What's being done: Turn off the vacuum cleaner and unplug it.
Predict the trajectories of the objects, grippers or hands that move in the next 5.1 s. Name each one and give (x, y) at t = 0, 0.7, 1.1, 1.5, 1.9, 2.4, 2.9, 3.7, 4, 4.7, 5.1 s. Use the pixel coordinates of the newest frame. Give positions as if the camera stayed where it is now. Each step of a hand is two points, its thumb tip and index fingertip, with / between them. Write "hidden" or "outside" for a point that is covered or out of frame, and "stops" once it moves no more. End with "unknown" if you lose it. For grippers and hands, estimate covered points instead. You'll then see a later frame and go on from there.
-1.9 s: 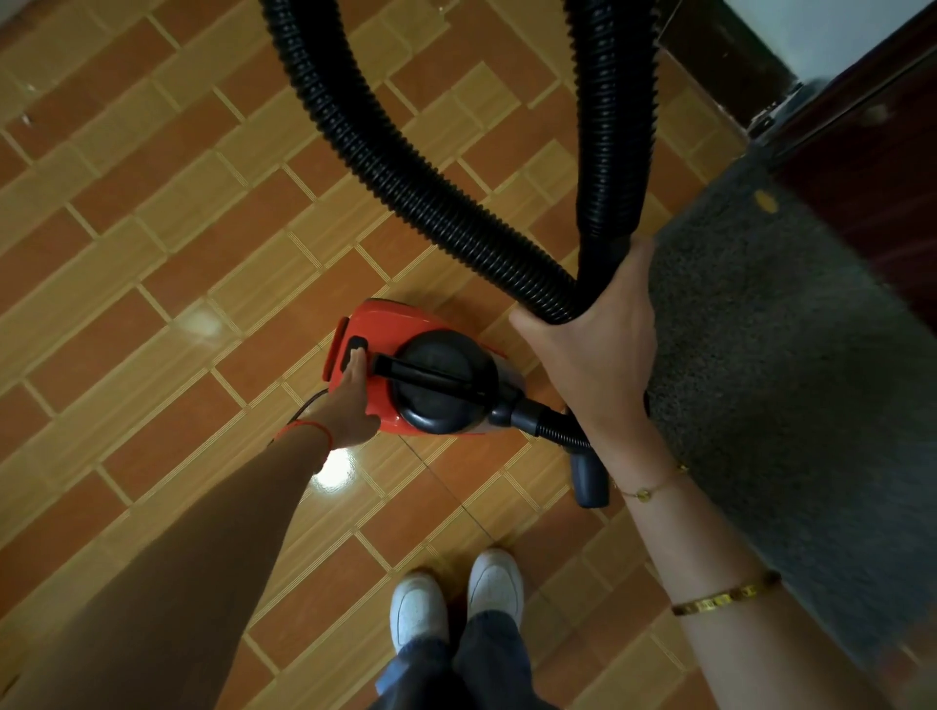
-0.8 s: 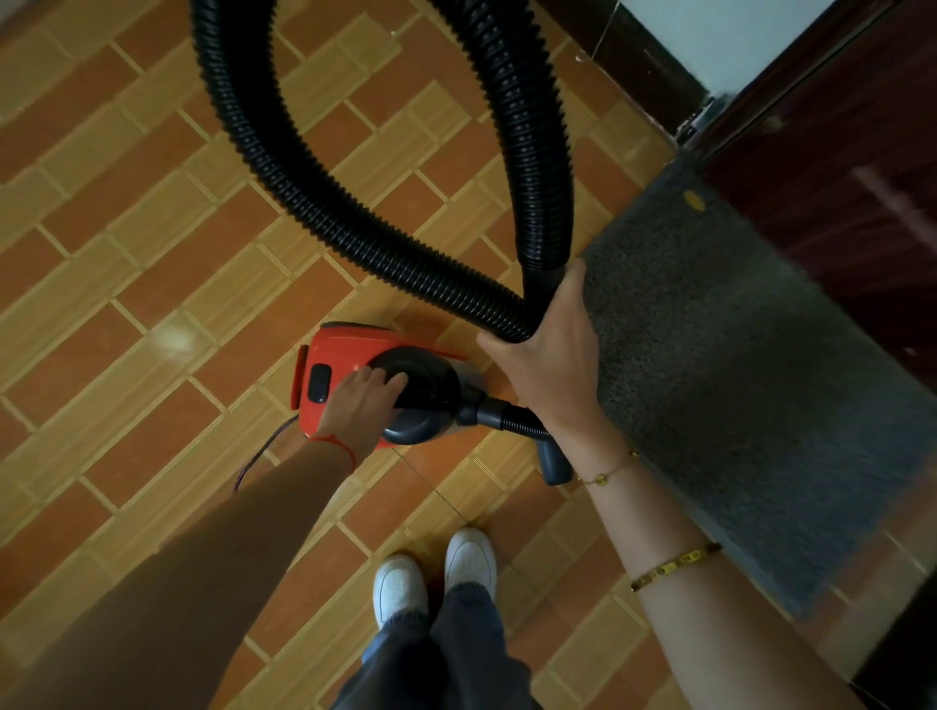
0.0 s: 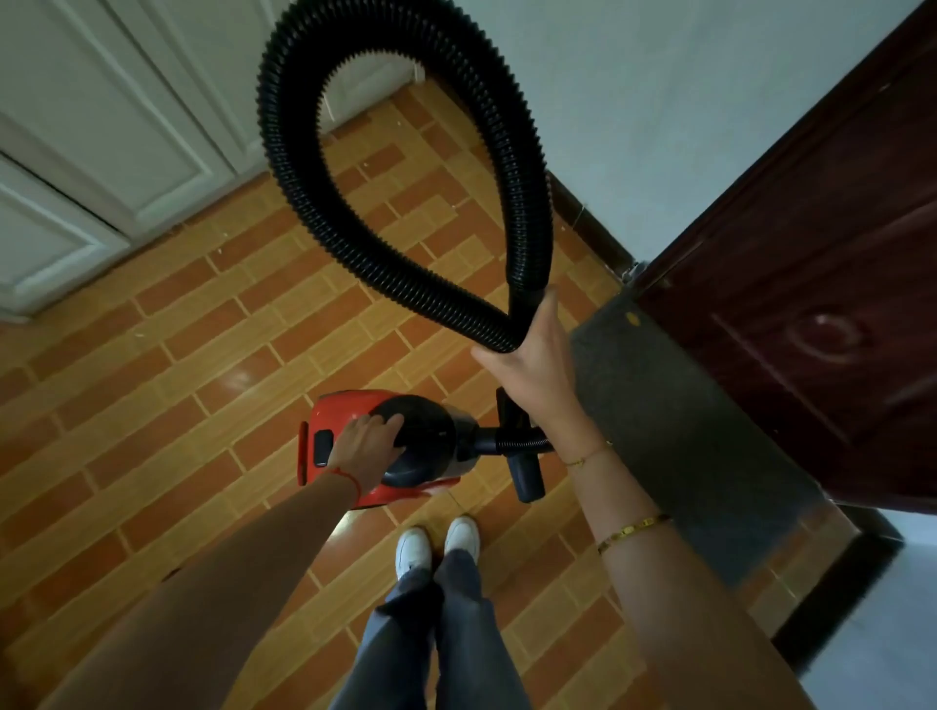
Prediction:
red canister vacuum cleaner: (387, 444) (304, 542) (191, 588) outside outside outside outside outside outside outside outside
black ribbed vacuum hose with wand: (388, 271) (82, 317) outside outside hidden hidden hidden outside outside outside outside
left hand: (403, 440)/(399, 417) (296, 537)/(284, 509) (145, 589)/(124, 569) outside outside outside outside outside outside outside outside
right hand: (473, 345)/(516, 296) (288, 392)/(333, 287) outside outside outside outside unknown

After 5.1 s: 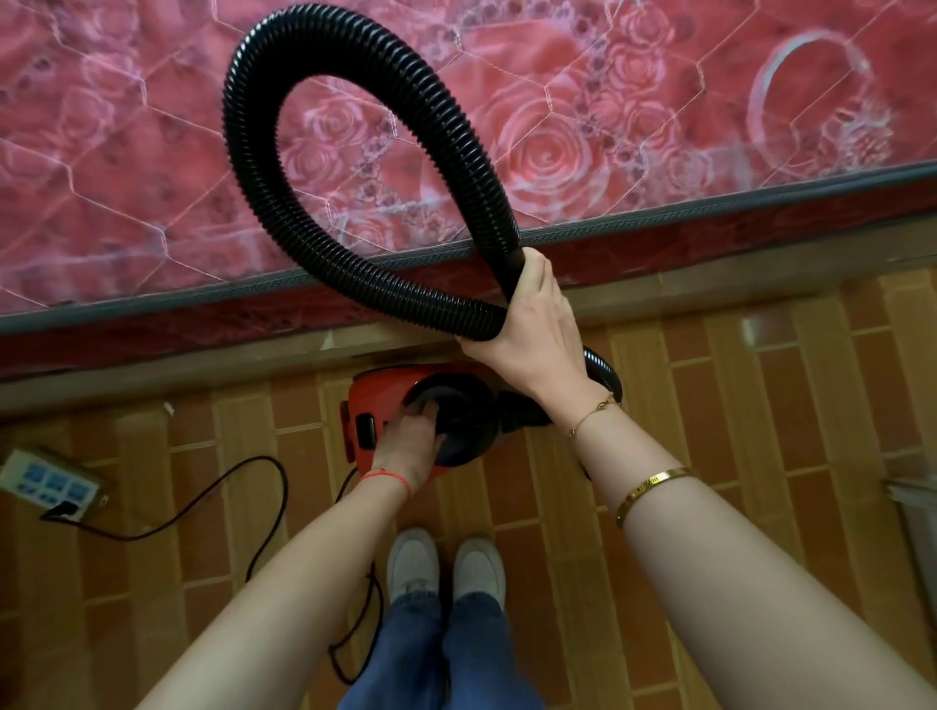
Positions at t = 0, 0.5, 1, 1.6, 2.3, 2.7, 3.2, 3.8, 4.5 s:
black ribbed vacuum hose with wand: (359, 278) (363, 293) (373, 334) stops
black power cord with plug: (362, 600) (362, 600) (362, 600) (362, 600) (362, 600) (362, 600) (362, 600) (323, 558) (318, 549)
left hand: (438, 431)/(433, 399) (415, 437)/(403, 399) (288, 462)/(261, 393) outside outside outside (12, 514)/outside (53, 508)/(16, 484) (50, 500)/(6, 477)
right hand: (461, 336)/(515, 253) (445, 363)/(562, 248) (383, 402)/(430, 285) outside outside outside outside (16, 508)/(38, 498) (13, 500)/(37, 497)

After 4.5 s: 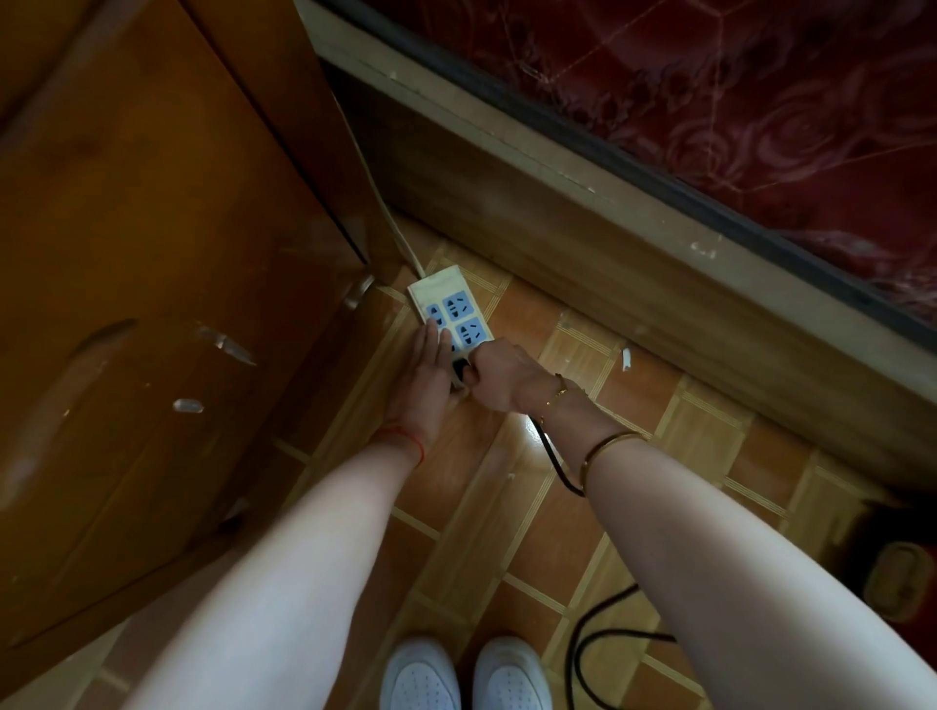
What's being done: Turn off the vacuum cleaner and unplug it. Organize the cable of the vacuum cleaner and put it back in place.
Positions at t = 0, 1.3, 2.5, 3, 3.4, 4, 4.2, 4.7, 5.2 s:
black power cord with plug: (593, 622) (665, 688) (592, 656) (569, 618) (555, 595) (578, 586) (621, 576) (754, 551) (912, 552)
left hand: (460, 381)/(439, 321) outside outside outside outside/(616, 687) outside outside outside unknown
right hand: (470, 368)/(478, 377) outside outside outside outside outside outside outside unknown

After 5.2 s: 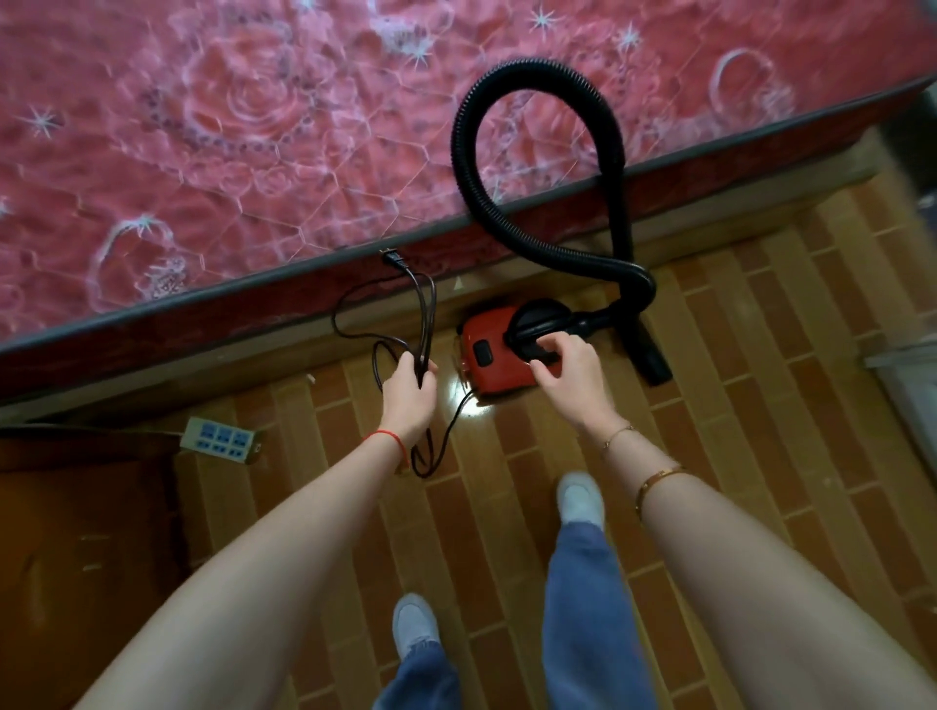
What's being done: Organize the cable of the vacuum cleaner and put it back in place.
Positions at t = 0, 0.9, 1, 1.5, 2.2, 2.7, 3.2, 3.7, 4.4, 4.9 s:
red canister vacuum cleaner: (514, 344) (514, 344) (514, 344) (524, 339) (522, 346) (525, 367) (567, 359) (664, 352) (928, 211) outside
black ribbed vacuum hose with wand: (520, 242) (520, 242) (520, 242) (519, 243) (511, 241) (531, 225) (677, 102) outside outside hidden
black power cord with plug: (410, 359) (513, 278) (508, 279) (500, 293) (501, 300) (544, 305) (634, 263) (809, 220) outside outside
left hand: (427, 369)/(433, 371) (534, 308)/(528, 303) (538, 308)/(531, 298) (541, 328)/(541, 314) (540, 335)/(532, 310) (543, 353)/(547, 327) (614, 334)/(623, 299) (781, 316)/(786, 254) outside outside
right hand: (534, 360)/(539, 342) (624, 271)/(664, 205) (618, 274)/(657, 208) (602, 267)/(630, 233) (602, 262)/(619, 244) (635, 265)/(654, 241) (824, 215)/(856, 187) outside outside outside

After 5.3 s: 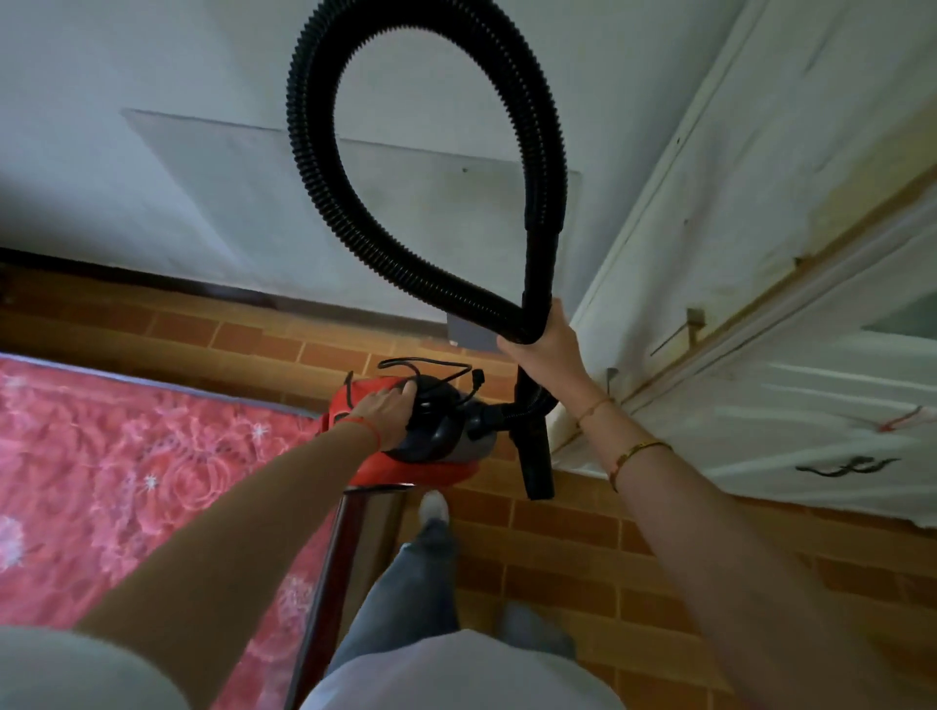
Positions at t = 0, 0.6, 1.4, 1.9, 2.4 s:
red canister vacuum cleaner: (407, 430) (431, 348) (442, 372) stops
black ribbed vacuum hose with wand: (398, 266) (433, 244) (432, 310) (420, 313) (415, 321)
black power cord with plug: (417, 372) (439, 310) (397, 367) (395, 370) (391, 373)
left hand: (398, 421)/(407, 387) (425, 344)/(435, 324) (435, 372)/(447, 357) stops
right hand: (494, 337)/(520, 310) (490, 288)/(514, 278) (489, 346)/(506, 336) (481, 345)/(499, 335) (475, 349)/(498, 334)

